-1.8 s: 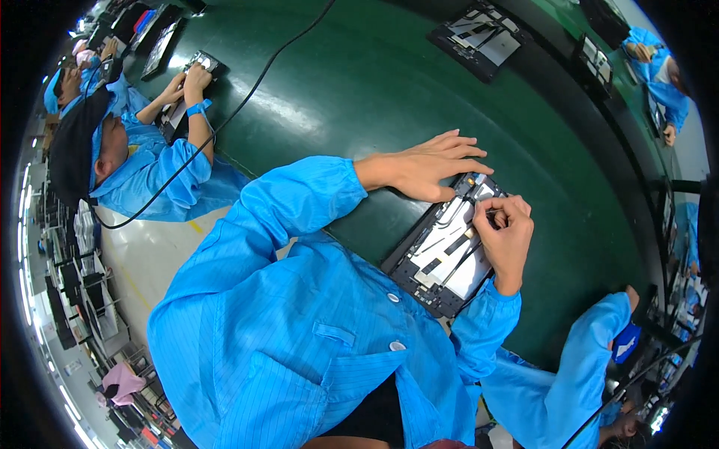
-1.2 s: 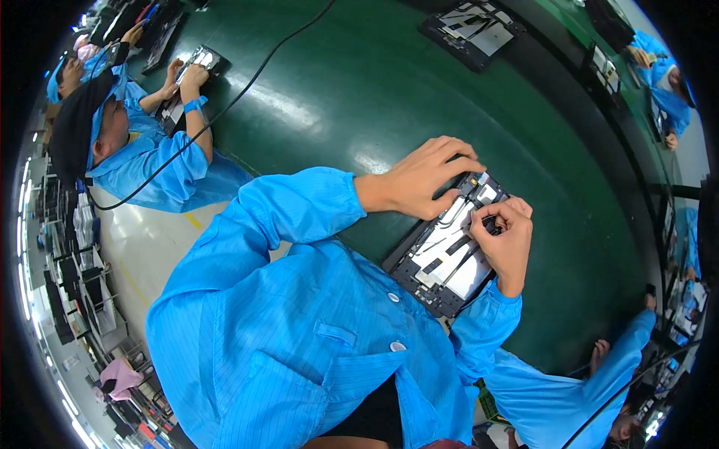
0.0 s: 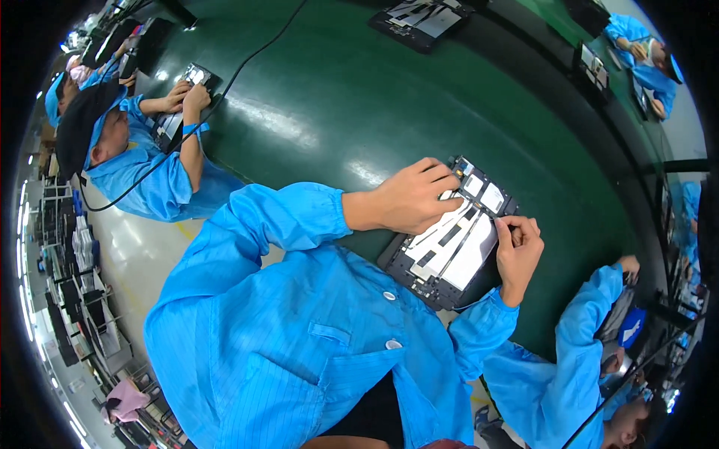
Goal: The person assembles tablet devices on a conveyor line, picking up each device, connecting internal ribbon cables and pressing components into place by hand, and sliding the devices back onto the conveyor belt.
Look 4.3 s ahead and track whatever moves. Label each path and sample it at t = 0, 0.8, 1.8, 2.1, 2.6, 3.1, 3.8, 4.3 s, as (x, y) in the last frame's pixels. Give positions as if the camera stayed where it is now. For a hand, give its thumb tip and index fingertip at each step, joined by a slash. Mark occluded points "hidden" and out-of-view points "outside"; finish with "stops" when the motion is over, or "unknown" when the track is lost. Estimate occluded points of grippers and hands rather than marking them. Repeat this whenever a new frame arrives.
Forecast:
left hand: (441, 214)/(459, 200) (449, 270)/(451, 264) (465, 261)/(474, 232) (463, 280)/(471, 264) (464, 254)/(485, 232) (464, 251)/(483, 236) (462, 251)/(483, 237) (454, 252)/(479, 236)
right hand: (498, 223)/(503, 222) (508, 226)/(510, 218) (506, 224)/(504, 216) (507, 224)/(505, 216) (505, 224)/(504, 217) (504, 224)/(502, 217) (506, 220)/(504, 214) (511, 210)/(511, 202)

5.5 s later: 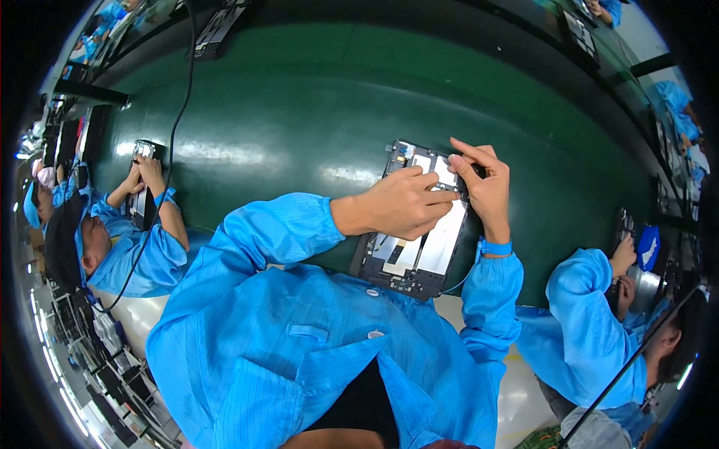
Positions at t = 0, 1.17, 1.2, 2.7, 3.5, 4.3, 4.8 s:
left hand: (429, 216)/(445, 207) (425, 210)/(446, 203) (425, 210)/(446, 203) (430, 215)/(444, 205) (437, 210)/(446, 202) (354, 238)/(377, 229) (361, 243)/(375, 234)
right hand: (450, 161)/(451, 141) (461, 194)/(451, 139) (462, 197)/(451, 141) (462, 202)/(452, 144) (468, 197)/(455, 166) (410, 223)/(403, 212) (398, 205)/(399, 202)

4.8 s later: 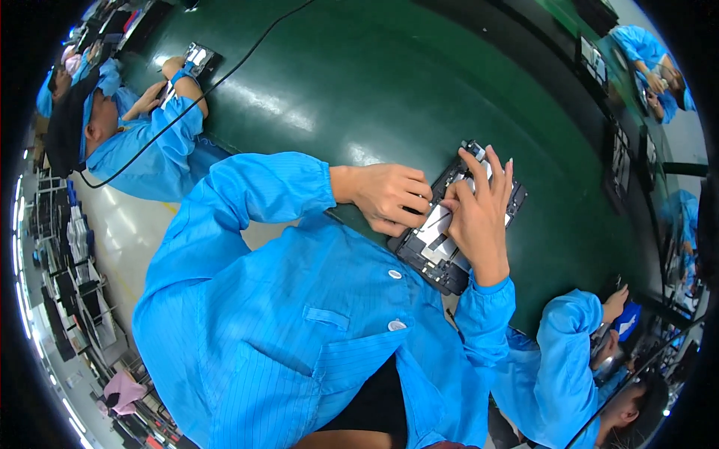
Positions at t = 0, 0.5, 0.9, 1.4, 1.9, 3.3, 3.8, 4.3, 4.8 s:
left hand: (405, 223)/(422, 219) (416, 206)/(431, 201) (415, 205)/(432, 199) (415, 203)/(433, 199) (411, 208)/(429, 202) (414, 205)/(431, 199) (418, 197)/(437, 192) (426, 193)/(442, 186) (423, 195)/(442, 188)
right hand: (452, 200)/(456, 197) (471, 181)/(473, 176) (475, 175)/(476, 167) (472, 176)/(473, 169) (473, 174)/(475, 169) (469, 172)/(472, 167) stops

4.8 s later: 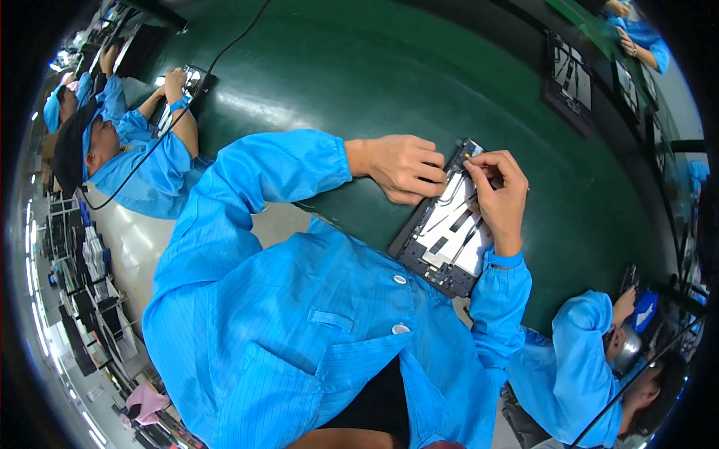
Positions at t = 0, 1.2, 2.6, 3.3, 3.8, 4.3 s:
open black tablet with silver interior: (452, 219) (446, 220) (450, 222) (570, 144) (560, 72) (560, 72)
open black tablet with silver interior: (570, 80) (570, 80) (570, 80) (570, 80) (570, 80) (482, 13)
left hand: (422, 197)/(441, 188) (429, 186)/(452, 171) (409, 281)/(454, 252) (539, 195)/(567, 179) (538, 96)/(556, 75) (475, 55)/(464, 20)
right hand: (470, 165)/(475, 162) (470, 166)/(477, 156) (485, 156)/(487, 151) (586, 186)/(592, 179) (558, 167)/(559, 161) (556, 173)/(556, 167)

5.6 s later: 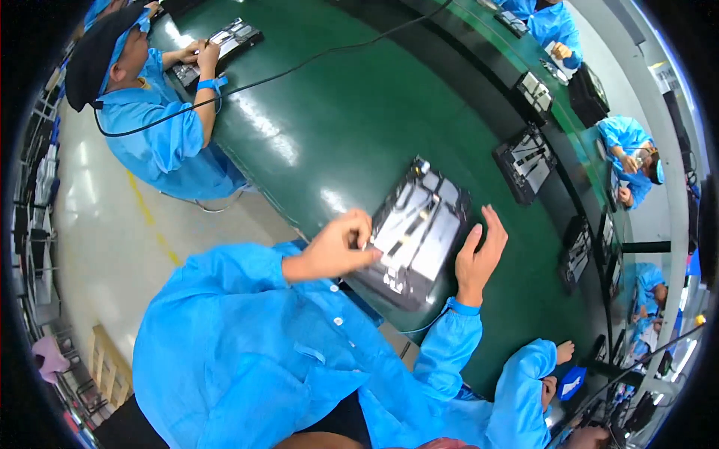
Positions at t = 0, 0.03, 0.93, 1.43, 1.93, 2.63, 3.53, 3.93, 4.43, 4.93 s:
open black tablet with silver interior: (413, 233) (410, 245) (424, 298) (445, 299) (453, 306) (458, 310) (479, 319) (496, 317) (497, 326) (494, 328)
left hand: (378, 251)/(362, 245) (372, 270)/(358, 260) (423, 239)/(455, 231) (421, 247)/(467, 240) (422, 244)/(473, 240) (428, 242)/(485, 243) (444, 236)/(460, 232) (439, 237)/(428, 234) (437, 232)/(434, 235) (433, 244)/(434, 243)
right hand: (480, 228)/(484, 212) (475, 226)/(479, 207) (458, 250)/(466, 251) (471, 249)/(477, 251) (470, 253)/(473, 250) (466, 260)/(473, 259) (460, 274)/(472, 276) (461, 274)/(472, 271) (461, 277)/(467, 275) (461, 278)/(463, 276)

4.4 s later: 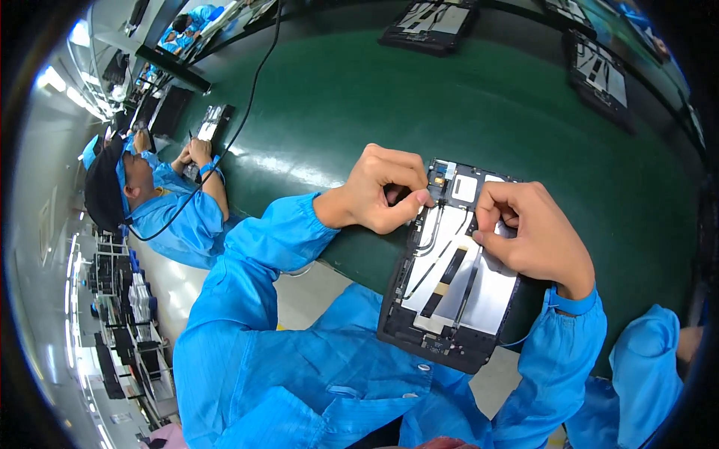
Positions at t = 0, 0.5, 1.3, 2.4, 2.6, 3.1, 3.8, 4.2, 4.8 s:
left hand: (417, 196)/(423, 203) (425, 214)/(424, 212) (416, 223)/(435, 208) (406, 289)/(444, 274) (409, 252)/(443, 234) (454, 275)/(490, 249) (454, 302)/(502, 278) (454, 301)/(503, 275) (469, 301)/(494, 262)
right hand: (488, 236)/(494, 230) (487, 238)/(489, 234) (506, 233)/(504, 225) (525, 231)/(529, 208) (524, 233)/(529, 210) (521, 237)/(526, 214) (526, 248)/(529, 223) (527, 248)/(529, 224) (519, 224)/(534, 206)

